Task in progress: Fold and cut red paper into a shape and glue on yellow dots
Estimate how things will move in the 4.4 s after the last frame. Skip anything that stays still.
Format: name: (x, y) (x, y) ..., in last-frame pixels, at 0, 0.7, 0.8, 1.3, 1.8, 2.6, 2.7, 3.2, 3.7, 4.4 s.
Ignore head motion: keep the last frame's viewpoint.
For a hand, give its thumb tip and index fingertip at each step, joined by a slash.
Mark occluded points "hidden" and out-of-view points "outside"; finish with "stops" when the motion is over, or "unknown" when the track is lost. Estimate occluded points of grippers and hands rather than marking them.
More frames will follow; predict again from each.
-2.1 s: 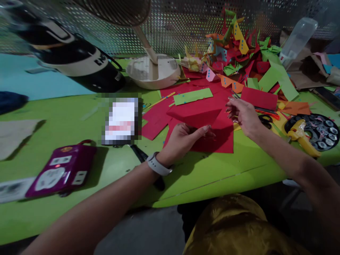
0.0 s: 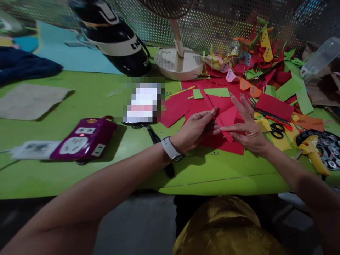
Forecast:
folded red paper: (221, 118) (222, 117) (221, 117) (220, 117) (221, 115) (221, 115) (221, 112) (214, 114) (215, 115) (224, 118)
black-handled scissors: (274, 130) (274, 130) (274, 130) (274, 130) (274, 130) (274, 130) (274, 130) (274, 129) (274, 128) (300, 100)
left hand: (221, 109)/(215, 117) (223, 113)/(219, 119) (223, 112)/(219, 119) (221, 109)/(215, 119) (222, 110)/(219, 119) (222, 111)/(216, 115) (220, 111)/(213, 112) (219, 118)/(216, 111) (216, 119)/(216, 114) (219, 118)/(222, 110)
right hand: (225, 131)/(218, 130) (225, 127)/(224, 133) (225, 128)/(224, 132) (223, 128)/(225, 131) (224, 125)/(227, 128) (230, 128)/(226, 128) (233, 130)/(228, 134) (258, 97)/(259, 97) (278, 132)/(277, 129) (293, 110)/(302, 107)

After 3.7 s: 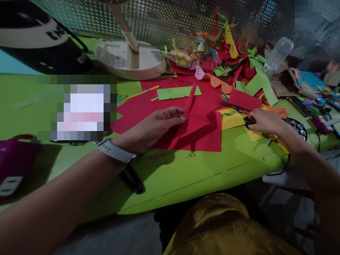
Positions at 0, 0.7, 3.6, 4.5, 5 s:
folded red paper: (186, 115) (196, 117) (183, 101) (183, 103) (186, 106)
black-handled scissors: (249, 120) (264, 93) (219, 124) (209, 134) (209, 133)
left hand: (188, 119)/(187, 114) (190, 118)/(193, 108) (178, 105)/(186, 114) (184, 111)/(185, 118) (187, 110)/(184, 119)
right hand: (251, 124)/(250, 121) (260, 102)/(267, 98) (207, 133)/(215, 129) (199, 146)/(208, 139) (199, 145)/(207, 139)

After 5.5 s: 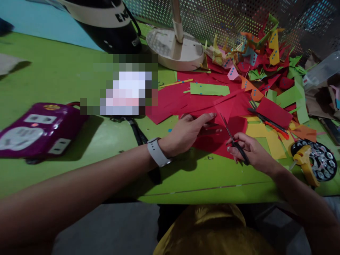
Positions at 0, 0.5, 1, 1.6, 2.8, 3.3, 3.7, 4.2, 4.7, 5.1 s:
folded red paper: (219, 108) (219, 109) (218, 109) (218, 108) (219, 109) (220, 111) (220, 112) (221, 114) stops

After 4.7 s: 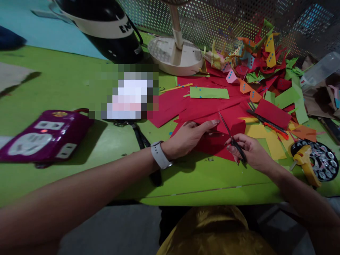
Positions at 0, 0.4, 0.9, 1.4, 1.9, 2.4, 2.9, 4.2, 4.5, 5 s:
folded red paper: (220, 117) (220, 117) (220, 117) (210, 105) (215, 118) (219, 138) (216, 137) (219, 133) (218, 133) (218, 137)
black-handled scissors: (233, 141) (233, 141) (233, 141) (249, 129) (253, 133) (257, 136) stops
left hand: (217, 123)/(214, 137) (217, 123)/(215, 137) (218, 122)/(217, 136) (207, 105)/(205, 111) (215, 118)/(212, 124) (220, 133)/(213, 151) (211, 136)/(214, 129) (210, 133)/(210, 131) (209, 133)/(209, 132) (206, 143)/(216, 139)
right hand: (222, 152)/(228, 145) (221, 152)/(228, 146) (223, 151)/(229, 145) (247, 137)/(249, 128) (256, 135)/(256, 132) (231, 140)/(224, 142) (226, 140)/(225, 141) (226, 136)/(227, 138) (224, 137)/(225, 137) (224, 133)/(226, 135)

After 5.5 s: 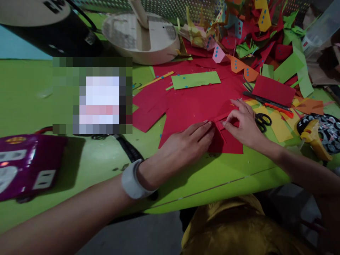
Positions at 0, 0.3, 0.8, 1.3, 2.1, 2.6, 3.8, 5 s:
left hand: (207, 139)/(214, 131) (207, 139)/(215, 131) (210, 141)/(219, 133) (213, 143)/(216, 140) (212, 145)/(220, 137) (210, 146)/(222, 136) (231, 133)/(208, 146) (213, 152)/(217, 121)
right hand: (223, 123)/(228, 125) (224, 123)/(227, 125) (223, 123)/(226, 125) (223, 124)/(226, 124) (222, 128)/(225, 122) (233, 127)/(223, 122) (228, 127)/(223, 121) (221, 136)/(219, 112)

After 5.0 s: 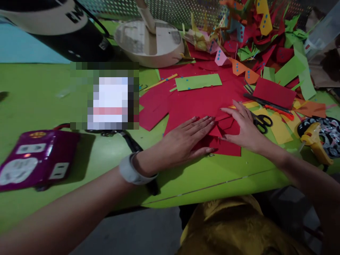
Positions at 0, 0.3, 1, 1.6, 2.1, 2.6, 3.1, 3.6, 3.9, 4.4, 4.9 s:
left hand: (212, 152)/(217, 122) (209, 143)/(217, 125) (206, 140)/(215, 127) (207, 141)/(216, 127) (210, 145)/(216, 127) (211, 145)/(218, 130) (211, 147)/(217, 128) (206, 144)/(216, 130) (206, 144)/(213, 135) (202, 142)/(213, 137) (200, 149)/(217, 141)
right hand: (221, 136)/(220, 113) (223, 135)/(217, 119) (221, 136)/(218, 117) (225, 137)/(219, 117) (224, 140)/(220, 113) (220, 139)/(219, 109) (217, 135)/(218, 134) (217, 133)/(219, 134) (216, 132)/(219, 134) (216, 130)/(219, 134) (221, 129)/(217, 131)

